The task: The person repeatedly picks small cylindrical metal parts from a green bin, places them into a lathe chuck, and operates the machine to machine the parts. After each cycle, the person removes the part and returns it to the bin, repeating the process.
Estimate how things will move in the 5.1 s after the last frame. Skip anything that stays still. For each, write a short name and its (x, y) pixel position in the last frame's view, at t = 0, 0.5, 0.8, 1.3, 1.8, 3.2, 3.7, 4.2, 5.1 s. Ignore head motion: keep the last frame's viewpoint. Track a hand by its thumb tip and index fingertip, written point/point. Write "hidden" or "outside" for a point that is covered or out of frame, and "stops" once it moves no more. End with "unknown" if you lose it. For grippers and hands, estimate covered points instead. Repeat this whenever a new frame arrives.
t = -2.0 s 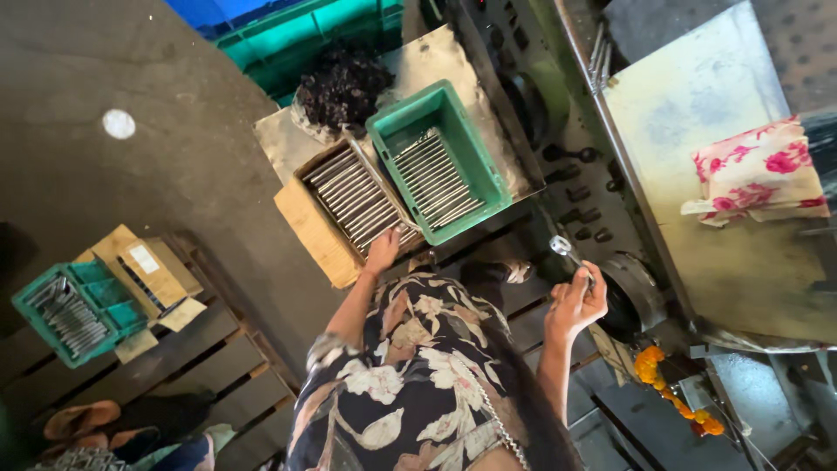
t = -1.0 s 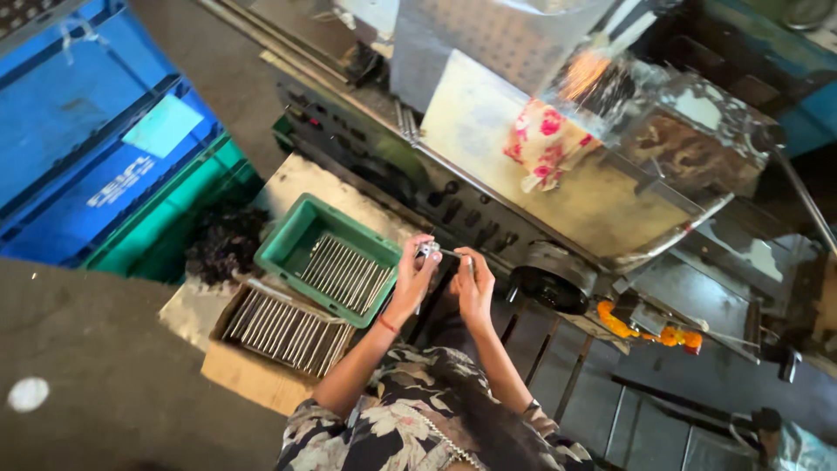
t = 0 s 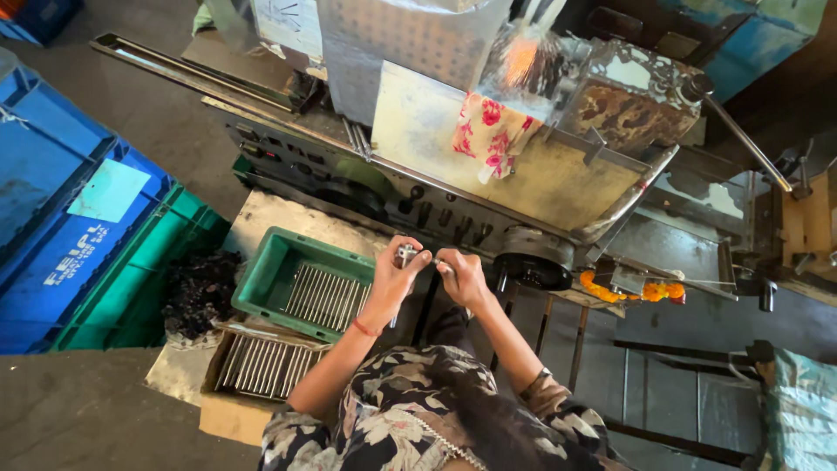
ring-headed metal lathe dog: (411, 254) (421, 255) (432, 248) (423, 257) (390, 274) hidden hidden (530, 35) (531, 18)
steel rod: (399, 281) (410, 275) (418, 283) (410, 296) (384, 319) (541, 73) (536, 72) (535, 64) (548, 40)
long metal tailstock lever: (747, 143) (747, 143) (747, 143) (747, 143) (747, 143) (762, 112) (753, 119) (750, 121) (757, 112)
left hand: (428, 255)/(419, 254) (439, 255)/(430, 250) (446, 247)/(438, 246) (440, 256)/(431, 259) (384, 267)/(382, 273) (549, 21)/(538, 27) (540, 21)/(539, 23) (539, 17)/(532, 15) (552, 17)/(534, 12)
right hand: (438, 264)/(441, 256) (447, 273)/(445, 271) (453, 273)/(448, 282) (449, 272)/(449, 295) (434, 285)/(457, 294) (787, 139)/(786, 164) (792, 151)/(779, 174) (792, 160)/(777, 185) (810, 149)/(794, 168)

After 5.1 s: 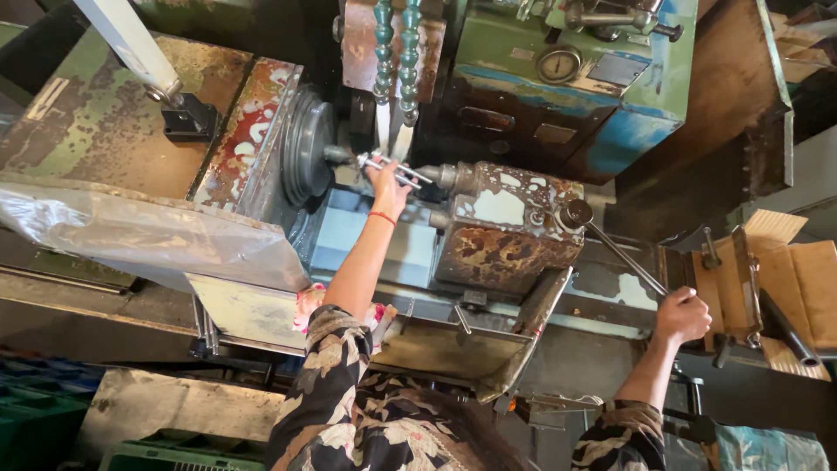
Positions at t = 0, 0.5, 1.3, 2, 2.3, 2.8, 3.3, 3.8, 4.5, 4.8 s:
ring-headed metal lathe dog: (373, 160) (354, 160) (354, 159) (342, 165) (342, 165) hidden hidden hidden hidden hidden
ring-headed metal lathe dog: (362, 164) (339, 172) (340, 177) (349, 220) (298, 305) (183, 459) outside outside outside outside
steel rod: (396, 177) (373, 173) (371, 178) (355, 229) (300, 308) (186, 459) outside outside outside outside
steel rod: (404, 170) (385, 166) (386, 165) (381, 163) (381, 163) (381, 163) hidden hidden hidden hidden
long metal tailstock lever: (630, 262) (630, 265) (624, 270) (612, 291) stops
left hand: (397, 154)/(378, 146) (372, 150)/(354, 147) (362, 149)/(348, 149) (375, 225)/(366, 244) (319, 305)/(321, 318) (197, 445)/(200, 451) outside outside outside outside
right hand: (696, 283)/(685, 296) (688, 284)/(681, 298) (675, 295)/(670, 308) (568, 412)/(552, 415) (562, 420)/(551, 414) (285, 435)/(283, 438) outside outside outside outside

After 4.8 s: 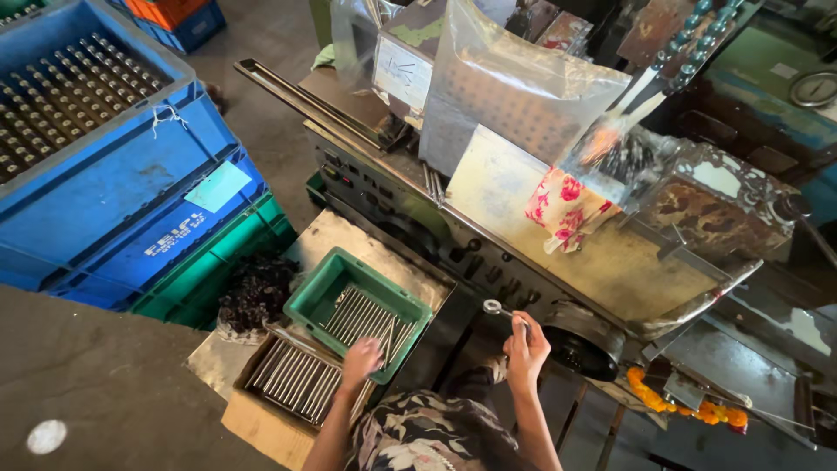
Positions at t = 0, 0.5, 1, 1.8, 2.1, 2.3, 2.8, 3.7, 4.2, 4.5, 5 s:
ring-headed metal lathe dog: (497, 309) (493, 320) (480, 325) (478, 314) (489, 304) (480, 308) (474, 336) (486, 329) (491, 327) (490, 324) (489, 302)
steel rod: hidden (359, 398) (357, 402) (415, 320) (465, 313) (463, 334) (466, 338) (477, 336) (469, 361) (461, 361) (465, 344)
small metal tightening key: hidden hidden hidden hidden hidden hidden hidden (519, 357) (517, 352) (516, 347) (512, 323)
left hand: (385, 330)/(388, 332) (355, 399)/(351, 410) (370, 414)/(361, 421) (426, 338)/(423, 331) (472, 314)/(475, 301) (478, 318)/(479, 298) (481, 348)/(477, 328) (509, 337)/(499, 331) (503, 326)/(497, 326) (503, 324)/(497, 327) (492, 300)/(490, 303)
right hand: (517, 319)/(514, 313) (513, 330)/(510, 325) (501, 335)/(497, 330) (497, 324)/(494, 317) (513, 318)/(507, 311) (504, 326)/(500, 317) (500, 329)/(487, 345) (511, 353)/(512, 340) (507, 364)/(506, 377) (509, 351)/(502, 370) (508, 330)/(520, 344)

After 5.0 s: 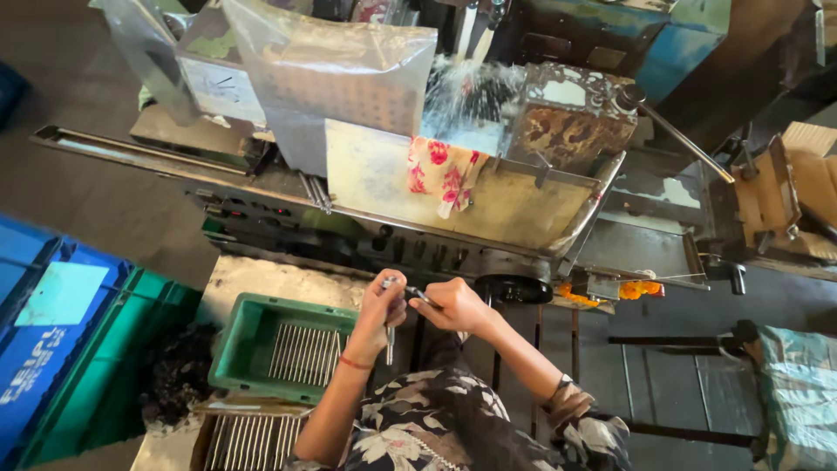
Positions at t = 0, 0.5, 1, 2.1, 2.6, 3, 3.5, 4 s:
ring-headed metal lathe dog: (395, 285) (374, 246) (484, 95) hidden (461, 73) (474, 56) (455, 55) (458, 61)
steel rod: (390, 334) (371, 252) (483, 131) (477, 99) (479, 87) (488, 78) (480, 67) (479, 78)
small metal tightening key: (421, 297) (598, 191) hidden hidden hidden hidden hidden hidden
left hand: (399, 281)/(399, 285) (387, 250)/(373, 243) (492, 85)/(488, 93) (472, 57)/(469, 59) (471, 53)/(456, 51) (487, 41)/(473, 45) (478, 49)/(456, 50) (476, 57)/(461, 55)
right hand: (418, 306)/(436, 312) (585, 191)/(594, 202) (718, 137)/(729, 153) (728, 146)/(723, 171) (726, 157)/(721, 179) (739, 142)/(729, 165) stops

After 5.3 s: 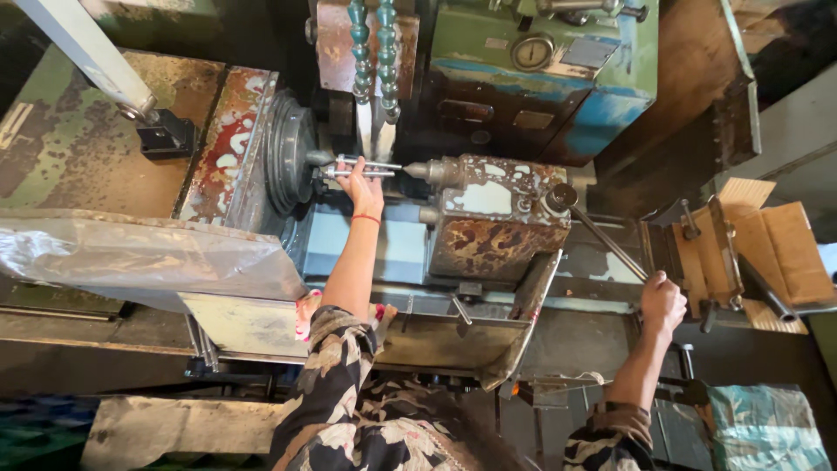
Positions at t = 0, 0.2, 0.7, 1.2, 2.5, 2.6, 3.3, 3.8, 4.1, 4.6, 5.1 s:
ring-headed metal lathe dog: (328, 173) (330, 173) (329, 174) (335, 165) outside outside outside outside outside outside outside
steel rod: (364, 174) (364, 175) (364, 175) (362, 198) outside outside outside outside outside stops
left hand: (360, 149)/(336, 148) (359, 150)/(336, 148) (359, 149)/(337, 147) (358, 169)/(356, 180) outside outside outside outside outside outside outside
right hand: (660, 266)/(657, 279) (660, 266)/(656, 281) (656, 278)/(660, 282) (570, 394)/(564, 404) outside outside outside outside outside outside outside

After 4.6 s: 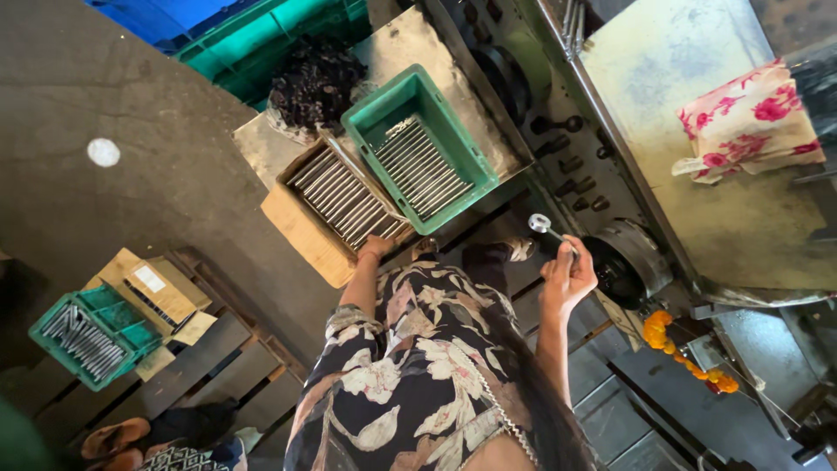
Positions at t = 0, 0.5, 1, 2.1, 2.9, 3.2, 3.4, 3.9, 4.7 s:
ring-headed metal lathe dog: (545, 226) (544, 227) (530, 218) (539, 238) (552, 232) (573, 239) (584, 245) (573, 249) (406, 175)
steel rod: (390, 235) (387, 235) (445, 245) (532, 238) (540, 236) (528, 255) (538, 266) (523, 271) (409, 208)
small metal tightening key: hidden hidden hidden hidden (572, 266) (583, 279) (595, 281) (584, 280) (562, 289)
left hand: (403, 233)/(370, 234) (399, 234)/(385, 233) (441, 256)/(443, 246) (544, 257)/(551, 236) (575, 248)/(566, 242) (584, 254)/(578, 248) (594, 253)/(587, 251) (590, 261)/(578, 258) (406, 159)/(402, 178)
right hand: (566, 245)/(566, 238) (566, 245)/(564, 238) (549, 233)/(548, 226) (568, 230)/(550, 248) (568, 260)/(572, 251) (573, 283)/(564, 279) (581, 286)/(567, 286) (579, 281)/(559, 300) (556, 278)/(560, 299)

